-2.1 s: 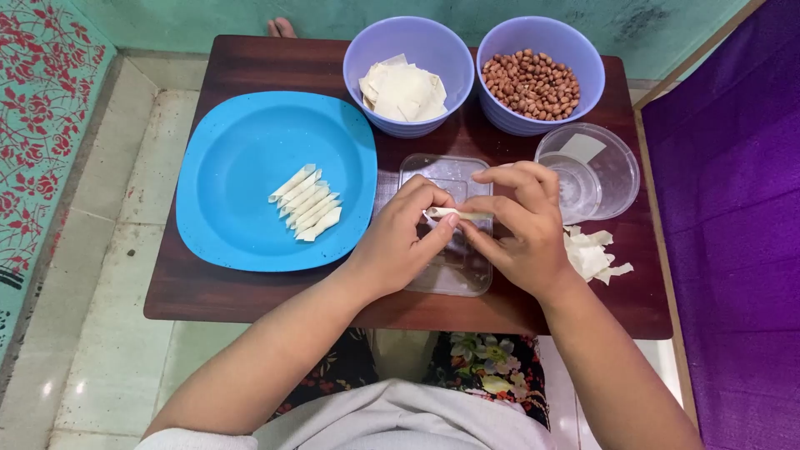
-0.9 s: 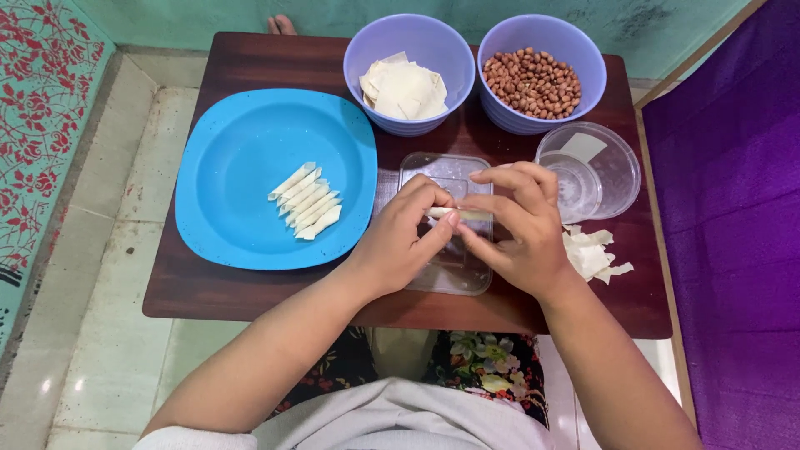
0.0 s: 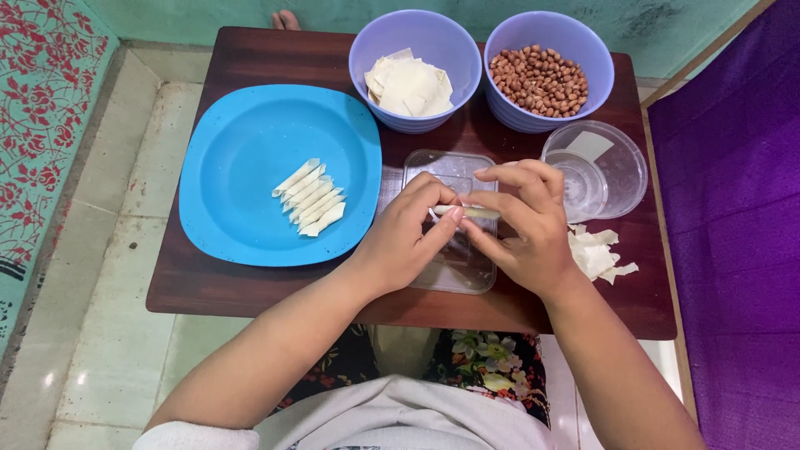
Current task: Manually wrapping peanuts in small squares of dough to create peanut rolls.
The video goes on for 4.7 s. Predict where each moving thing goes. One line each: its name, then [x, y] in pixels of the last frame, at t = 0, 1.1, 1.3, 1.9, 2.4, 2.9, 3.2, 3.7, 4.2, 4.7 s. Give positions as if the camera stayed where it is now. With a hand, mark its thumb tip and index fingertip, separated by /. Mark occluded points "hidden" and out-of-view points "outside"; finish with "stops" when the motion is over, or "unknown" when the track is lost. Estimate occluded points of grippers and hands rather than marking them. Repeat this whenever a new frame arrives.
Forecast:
rolled dough peanut roll: [462, 211] [462, 211] [462, 210] [459, 206] [353, 181] [269, 164] [274, 171] [276, 172] [288, 180] [288, 180]
left hand: [457, 212]/[456, 215] [459, 214]/[457, 213] [458, 211]/[454, 214] [460, 212]/[457, 204] [350, 197]/[349, 176] [262, 173]/[262, 168] [266, 176]/[267, 172] [266, 178]/[265, 180] [309, 190]/[305, 177] [387, 97]/[387, 84]
right hand: [460, 213]/[464, 199] [463, 211]/[464, 202] [460, 213]/[465, 193] [469, 213]/[467, 201] [367, 194]/[355, 177] [286, 157]/[278, 157] [296, 162]/[287, 163] [297, 164]/[286, 164] [330, 179]/[324, 173] [417, 87]/[410, 74]

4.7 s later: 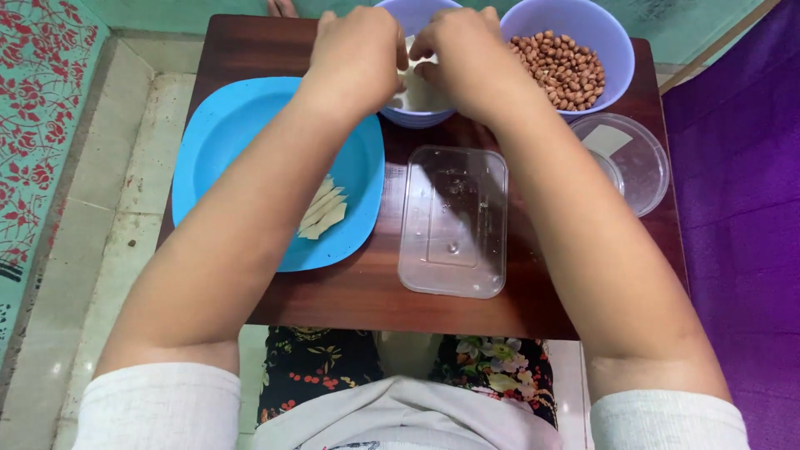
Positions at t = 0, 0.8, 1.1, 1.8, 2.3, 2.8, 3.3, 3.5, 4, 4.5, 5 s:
small square dough wrapper: [419, 65] [414, 67] [413, 56] [422, 61] [467, 228] [464, 219] [471, 208] [466, 219] [459, 229] stops
left hand: [394, 84]/[394, 71] [399, 49]/[397, 44] [400, 31]/[394, 20] [403, 64]/[406, 53] [454, 234]/[459, 225] [446, 217]/[449, 224] [453, 220]/[455, 220] [452, 225]/[446, 230] [459, 239]/[443, 217] [450, 224]/[438, 207] [449, 223]/[438, 205]
right hand: [425, 74]/[417, 61] [422, 61]/[428, 50] [434, 42]/[430, 33] [444, 52]/[447, 50] [493, 227]/[490, 215] [490, 215]/[481, 218] [493, 204]/[483, 202] [490, 216]/[483, 218] [481, 220]/[462, 205] [477, 227]/[471, 214] [481, 225]/[472, 210]

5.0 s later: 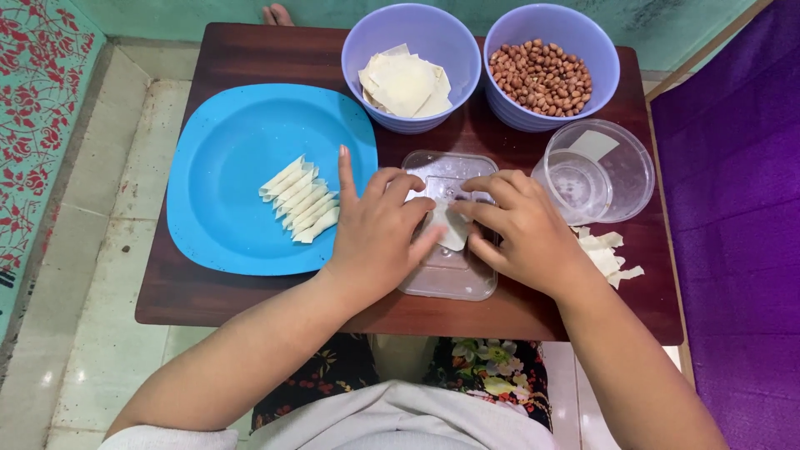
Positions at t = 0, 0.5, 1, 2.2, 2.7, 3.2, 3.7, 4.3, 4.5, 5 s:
left hand: [439, 224]/[427, 207] [438, 222]/[434, 192] [437, 227]/[424, 217] [436, 225]/[440, 202] [447, 237]/[435, 223] [447, 243]/[435, 226] [447, 227]/[438, 219] [522, 116]/[522, 102] [526, 75]/[537, 76] [538, 73]/[532, 73]
right hand: [471, 226]/[461, 212] [459, 229]/[454, 203] [460, 225]/[455, 208] [468, 221]/[459, 210] [460, 232]/[461, 220] [459, 240]/[459, 226] [461, 229]/[464, 221] [587, 116]/[582, 100] [603, 91]/[590, 82] [556, 102]/[559, 92]

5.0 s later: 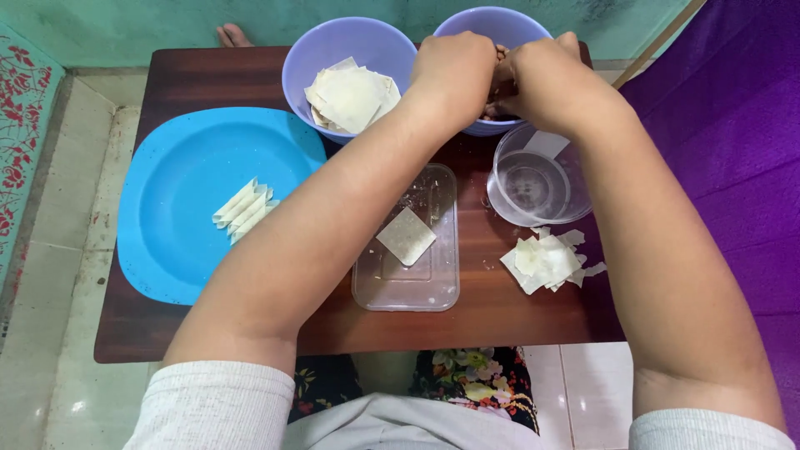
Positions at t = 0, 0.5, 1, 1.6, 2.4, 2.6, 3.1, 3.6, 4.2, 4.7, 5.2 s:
left hand: [479, 80]/[474, 79] [478, 66]/[484, 67] [467, 55]/[464, 64] [478, 56]/[478, 66] [383, 247]/[396, 233] [385, 251]/[393, 239] [388, 254]/[392, 245] [388, 249]/[393, 244] [389, 249]/[397, 246] [387, 249]/[404, 245] [394, 240]/[400, 238]
right hand: [497, 106]/[500, 97] [516, 96]/[504, 78] [504, 61]/[501, 66] [505, 68]/[502, 57] [414, 244]/[405, 235] [412, 253]/[399, 247] [409, 254]/[402, 246] [405, 258]/[401, 249] [412, 248]/[408, 244] [416, 276]/[418, 260] [440, 236]/[438, 228]

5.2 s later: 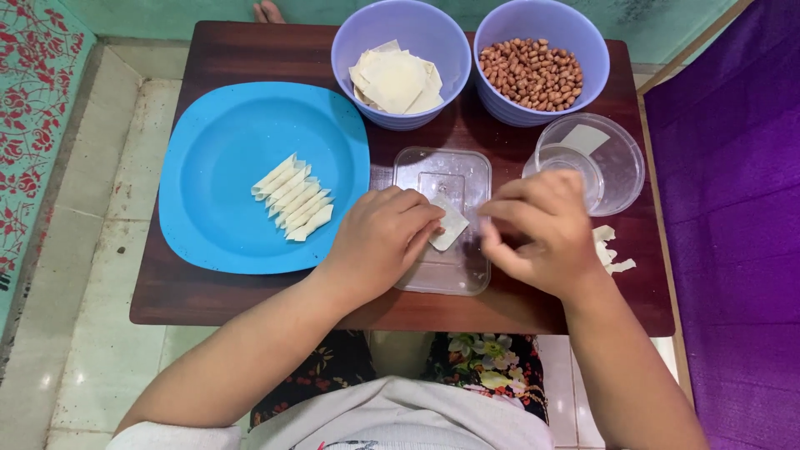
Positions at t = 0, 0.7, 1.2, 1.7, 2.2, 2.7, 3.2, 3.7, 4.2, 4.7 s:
left hand: [435, 221]/[441, 219] [437, 238]/[439, 237] [435, 245]/[438, 231] [435, 238]/[440, 233] [437, 233]/[434, 229] [437, 232]/[434, 230] [431, 237]/[438, 234] [434, 237]/[436, 232] stops
right hand: [483, 220]/[482, 211] [455, 247]/[458, 242] [452, 249]/[456, 239] [452, 228]/[455, 223] [448, 239]/[450, 224] stops

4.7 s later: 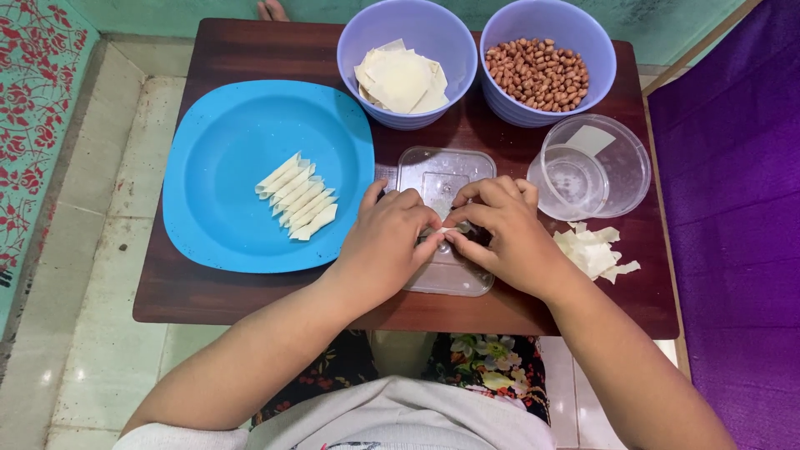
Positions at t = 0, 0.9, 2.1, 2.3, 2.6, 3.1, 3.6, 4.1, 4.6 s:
right hand: [451, 237]/[450, 228] [452, 235]/[448, 228] [450, 235]/[450, 226] [448, 235]/[449, 224] [451, 234]/[450, 226] [562, 175]/[557, 165] [555, 185]/[573, 188] [590, 201]/[574, 176] [481, 226]/[459, 219]

